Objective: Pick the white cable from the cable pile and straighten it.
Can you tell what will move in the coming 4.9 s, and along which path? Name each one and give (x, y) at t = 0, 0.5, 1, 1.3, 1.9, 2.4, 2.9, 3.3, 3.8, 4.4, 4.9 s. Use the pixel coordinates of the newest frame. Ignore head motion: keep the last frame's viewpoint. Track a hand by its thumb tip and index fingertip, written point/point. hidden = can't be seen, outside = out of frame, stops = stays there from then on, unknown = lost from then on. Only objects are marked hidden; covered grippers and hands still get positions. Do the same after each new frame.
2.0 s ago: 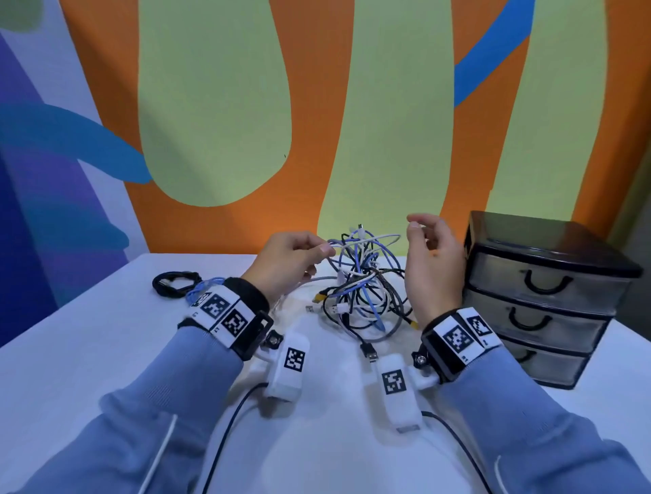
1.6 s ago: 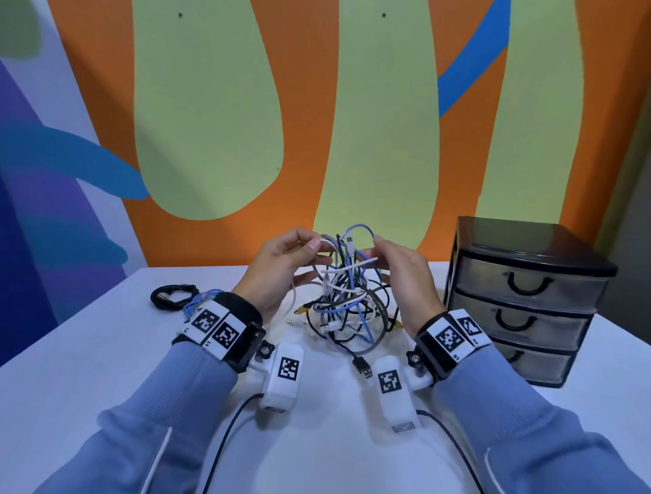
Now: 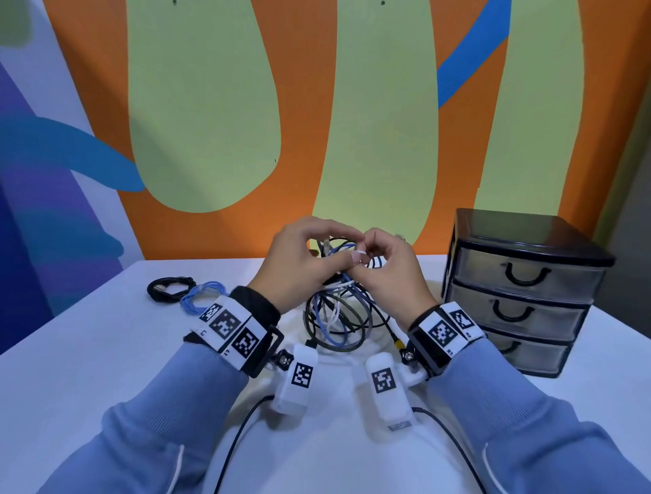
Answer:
white cable: (362, 255) (369, 215) (314, 205) (319, 200) (346, 210) (362, 193) (372, 218) (363, 240) (344, 223) (317, 210) (341, 207)
tangled pile of cables: (340, 301) (346, 301) (340, 310) (342, 304) (348, 305) (345, 292) (344, 298) (334, 293) (341, 287) (332, 282) (340, 281)
left hand: (361, 253)/(361, 237) (326, 258)/(332, 264) (283, 183)/(290, 192) (269, 184)/(270, 197) (339, 234)/(298, 164) (364, 283)/(365, 252) (329, 265)/(336, 259) (325, 251)/(330, 248) (321, 222)/(323, 225) (277, 184)/(281, 187) (328, 242)/(327, 216)
right hand: (344, 263)/(360, 262) (391, 222)/(395, 226) (335, 270)/(333, 267) (342, 241)/(335, 258) (360, 230)/(354, 251) (385, 216)/(378, 242) (382, 225)/(375, 243) (335, 258)/(356, 229) (338, 259)/(364, 235) (335, 246)/(365, 243) (369, 226)/(366, 246)

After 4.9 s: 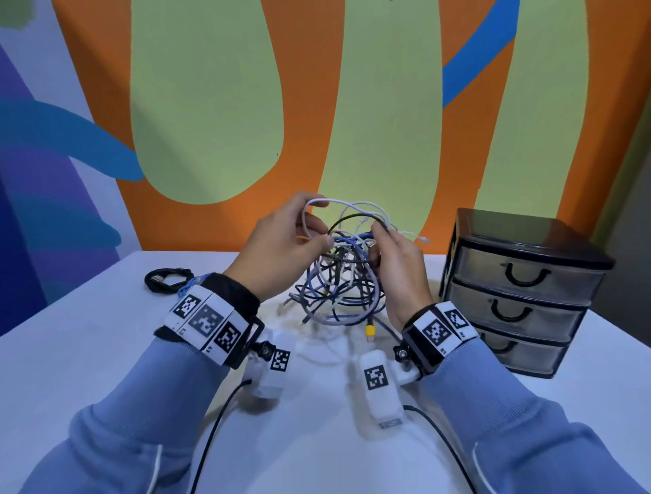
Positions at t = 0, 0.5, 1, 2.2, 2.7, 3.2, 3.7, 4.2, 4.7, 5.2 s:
white cable: (344, 203) (323, 209) (341, 213) (340, 191) (341, 175) (346, 188) (355, 191) (350, 190) (348, 189) (338, 189)
tangled pile of cables: (340, 277) (332, 281) (343, 290) (332, 279) (339, 274) (341, 279) (344, 281) (346, 282) (344, 282) (327, 269)
left hand: (329, 237)/(330, 211) (280, 185)/(294, 172) (312, 191)/(310, 219) (302, 183)/(304, 189) (310, 189)/(312, 186) (320, 204)/(324, 212) (338, 216)/(335, 210) (321, 252)/(339, 265) (330, 269)/(336, 261) (321, 237)/(325, 252)
right hand: (371, 223)/(367, 242) (347, 240)/(366, 240) (362, 234)/(389, 227) (342, 263)/(338, 255) (378, 254)/(352, 229) (351, 261)/(365, 224) (366, 252)/(361, 227) (364, 253)/(354, 233) (359, 250)/(349, 228) (354, 244)/(343, 235)

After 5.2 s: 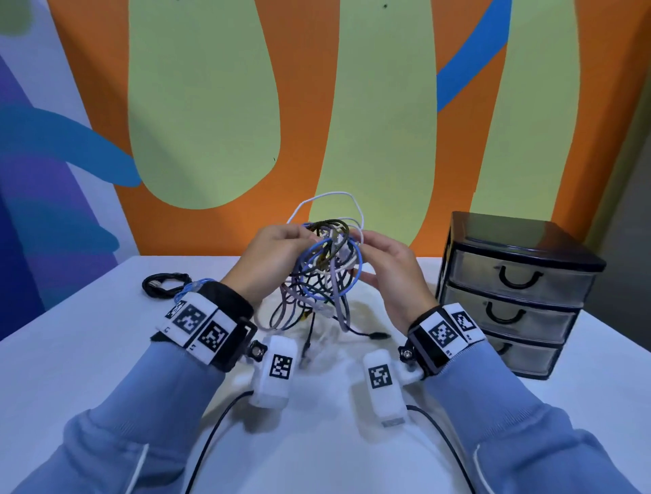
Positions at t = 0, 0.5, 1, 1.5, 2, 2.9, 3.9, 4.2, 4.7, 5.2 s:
white cable: (334, 194) (348, 191) (341, 208) (344, 224) (328, 214) (311, 202) (344, 216) (314, 205) (354, 251) (332, 242)
tangled pile of cables: (323, 273) (332, 260) (336, 266) (325, 297) (326, 303) (321, 300) (338, 287) (335, 280) (333, 295) (330, 288)
left hand: (317, 241)/(321, 256) (314, 226)/(312, 238) (302, 208)/(298, 230) (319, 222)/(302, 251) (292, 224)/(291, 229) (273, 188)/(271, 195) (311, 188)/(318, 206) (256, 174)/(265, 194) (341, 222)/(327, 229) (311, 221)/(316, 234)
right hand: (350, 248)/(339, 239) (362, 245)/(363, 238) (390, 252)/(378, 229) (338, 274)/(338, 252) (351, 260)/(341, 249) (343, 255)/(336, 250) (355, 251)/(366, 210) (348, 244)/(388, 222) (324, 265)/(338, 256) (357, 235)/(344, 237)

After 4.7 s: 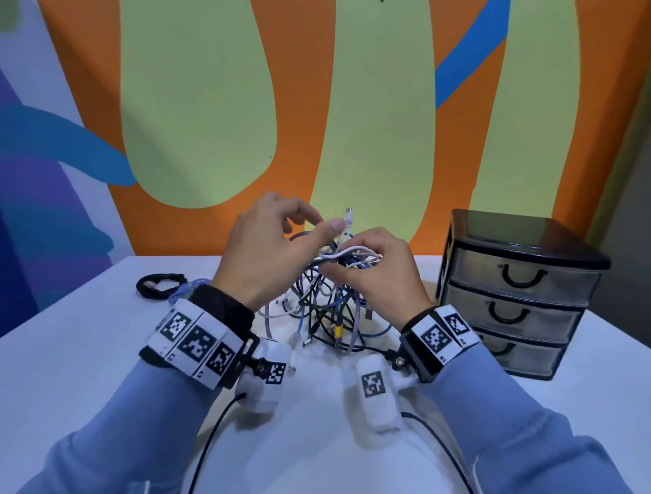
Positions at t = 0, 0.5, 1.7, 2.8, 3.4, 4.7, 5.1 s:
white cable: (351, 250) (329, 241) (306, 214) (326, 271) (323, 276) (365, 240) (346, 300)
tangled pile of cables: (331, 295) (327, 288) (321, 280) (318, 297) (319, 305) (305, 310) (307, 303)
left hand: (338, 220)/(324, 227) (307, 219)/(312, 233) (269, 204)/(284, 212) (307, 252)/(296, 250) (298, 269)/(303, 268) (293, 257)/(305, 261) (295, 242)/(300, 237)
right hand: (321, 264)/(336, 255) (355, 233)/(342, 235) (346, 232)/(349, 218) (342, 273)/(336, 262) (338, 283)/(337, 275) (384, 229)/(375, 220) (333, 270)/(334, 287)

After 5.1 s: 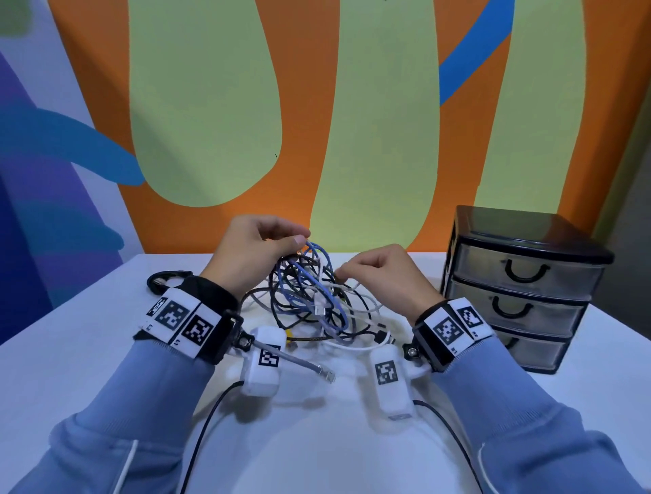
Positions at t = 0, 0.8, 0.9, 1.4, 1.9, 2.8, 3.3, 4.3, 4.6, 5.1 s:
white cable: (351, 295) (334, 301) (338, 302) (336, 306) (320, 288) (325, 328) (325, 331) (329, 234) (328, 235) (313, 217)
tangled pile of cables: (313, 298) (321, 296) (322, 299) (325, 302) (326, 303) (323, 310) (325, 321) (317, 307) (317, 308) (310, 315)
left hand: (301, 239)/(305, 234) (313, 237)/(315, 226) (316, 239)/(318, 227) (315, 247)/(320, 234) (311, 257)/(326, 245) (329, 249)/(312, 264) (332, 268)/(315, 275) (323, 259)/(330, 249) (326, 252)/(326, 270) (278, 169)/(292, 181)
right hand: (338, 266)/(340, 283) (330, 279)/(335, 251) (334, 282)/(339, 258) (327, 272)/(330, 267) (333, 274)/(343, 278) (343, 251)/(338, 254) (343, 276)/(340, 281) (352, 219)/(341, 222) (352, 221)/(339, 223) (314, 273)/(321, 285)

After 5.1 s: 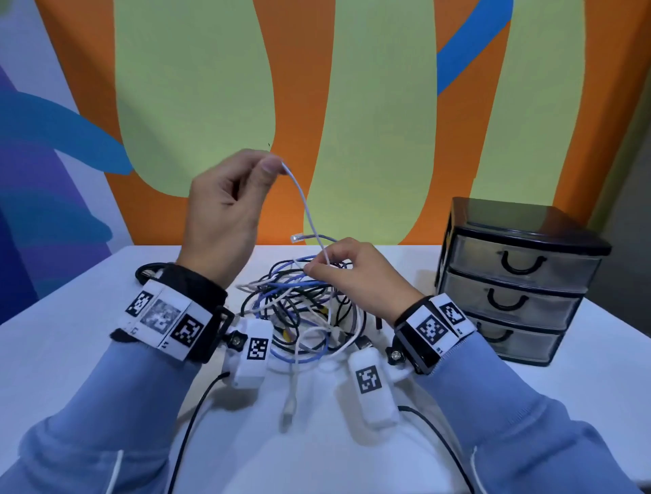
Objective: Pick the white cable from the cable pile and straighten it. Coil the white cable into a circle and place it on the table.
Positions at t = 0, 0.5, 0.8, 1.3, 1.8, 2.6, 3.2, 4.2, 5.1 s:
white cable: (306, 207) (289, 187) (328, 264) (316, 279) (280, 176) (321, 251) (303, 195) (335, 197) (330, 250)
tangled pile of cables: (303, 308) (337, 280) (335, 276) (327, 284) (327, 276) (336, 283) (320, 278) (336, 285) (336, 285)
left hand: (269, 155)/(284, 168) (194, 148)/(217, 168) (266, 200)/(283, 183) (335, 233)/(323, 254) (214, 127)/(233, 149) (347, 243)/(338, 242) (258, 153)/(254, 166) (298, 211)/(291, 225) (316, 217)/(298, 213)
right hand: (307, 264)/(314, 277) (352, 229)/(344, 228) (350, 226)/(339, 217) (329, 239)/(322, 219) (334, 255)/(321, 230) (336, 247)/(325, 241) (339, 252)/(322, 232) (362, 200)/(336, 210) (324, 237)/(300, 250)

